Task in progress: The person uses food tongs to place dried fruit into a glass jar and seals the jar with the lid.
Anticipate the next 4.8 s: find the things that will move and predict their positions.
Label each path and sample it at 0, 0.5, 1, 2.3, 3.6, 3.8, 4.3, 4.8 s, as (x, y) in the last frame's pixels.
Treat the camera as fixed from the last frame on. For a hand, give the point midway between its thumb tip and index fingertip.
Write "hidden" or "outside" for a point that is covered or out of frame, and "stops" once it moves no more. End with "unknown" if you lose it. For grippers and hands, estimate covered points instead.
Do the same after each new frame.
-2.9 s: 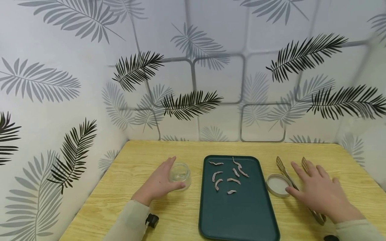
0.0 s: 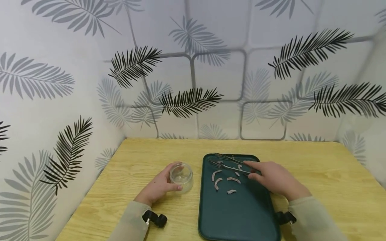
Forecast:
metal food tongs: (240, 167) (236, 168) (237, 169) (224, 169) (219, 172) (224, 169) (247, 163) (254, 164)
dried fruit strip: (217, 162) (217, 162) (217, 162) (199, 162) hidden hidden hidden hidden
right hand: (242, 165) (242, 169) (241, 169) (231, 168) (226, 172) (232, 168) (249, 163) (258, 163)

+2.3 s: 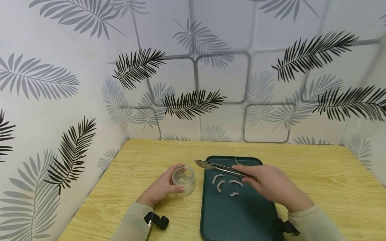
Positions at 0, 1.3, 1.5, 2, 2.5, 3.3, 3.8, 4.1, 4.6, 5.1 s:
metal food tongs: (229, 170) (224, 174) (229, 170) (252, 165) (259, 166) (257, 164) (248, 162) (237, 164) (220, 169) (213, 174)
dried fruit strip with thin tail: (238, 163) (238, 163) (238, 163) (238, 163) (238, 163) (241, 164) (229, 162) (218, 163) (201, 167) (194, 172)
right hand: (234, 171) (229, 174) (235, 170) (252, 165) (261, 166) (259, 166) (252, 163) (243, 165) (228, 170) (223, 174)

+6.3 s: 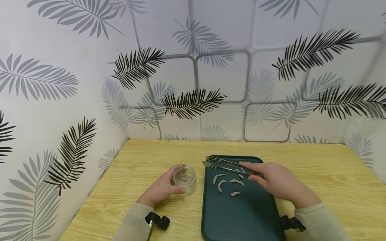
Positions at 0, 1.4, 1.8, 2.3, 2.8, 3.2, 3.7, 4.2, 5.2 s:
metal food tongs: (234, 167) (247, 172) (242, 170) (232, 171) (220, 172) (224, 170) (247, 168) (261, 175) (259, 175)
long bent dried fruit strip: (217, 176) (213, 170) (209, 167) (198, 167) (189, 170) hidden hidden hidden hidden
right hand: (240, 168) (250, 170) (247, 169) (239, 170) (228, 173) (232, 171) (252, 169) (264, 175) (263, 176)

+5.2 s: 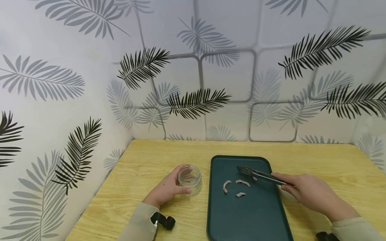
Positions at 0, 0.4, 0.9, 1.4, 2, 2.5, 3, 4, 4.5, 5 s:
metal food tongs: (265, 176) (261, 176) (251, 174) (230, 175) (216, 173) (216, 173) (244, 174) (275, 179) (274, 177) (267, 174)
short dried fruit strip: (244, 172) (237, 169) (226, 166) (206, 169) (190, 168) hidden hidden hidden hidden hidden
dried fruit strip: (253, 177) (253, 177) (253, 177) (253, 177) (253, 177) (253, 177) (253, 177) (253, 177) (253, 171) (244, 166)
right hand: (270, 177) (266, 176) (257, 175) (239, 175) (223, 172) (225, 172) (250, 173) (277, 180) (277, 179) (270, 175)

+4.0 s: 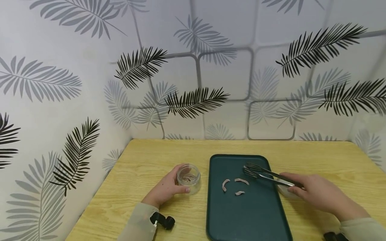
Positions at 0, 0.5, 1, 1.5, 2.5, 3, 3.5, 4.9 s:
metal food tongs: (273, 177) (272, 176) (265, 172) (246, 170) (215, 171) (215, 172) (228, 174) (250, 185)
dried fruit strip: (251, 172) (251, 170) (242, 165) (223, 163) (191, 167) hidden hidden hidden
right hand: (276, 178) (275, 177) (268, 173) (253, 172) (222, 170) (221, 171) (234, 173) (253, 183)

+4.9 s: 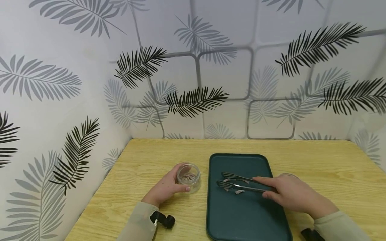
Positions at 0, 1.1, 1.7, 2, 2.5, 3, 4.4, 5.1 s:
metal food tongs: (250, 184) (248, 181) (237, 173) (229, 170) (215, 171) (213, 171) (261, 179) (265, 180)
curved dried fruit strip: (225, 183) (225, 178) (213, 167) (205, 165) (190, 167) hidden hidden hidden
right hand: (253, 182) (252, 180) (243, 173) (235, 170) (222, 170) (218, 170) (264, 178) (268, 181)

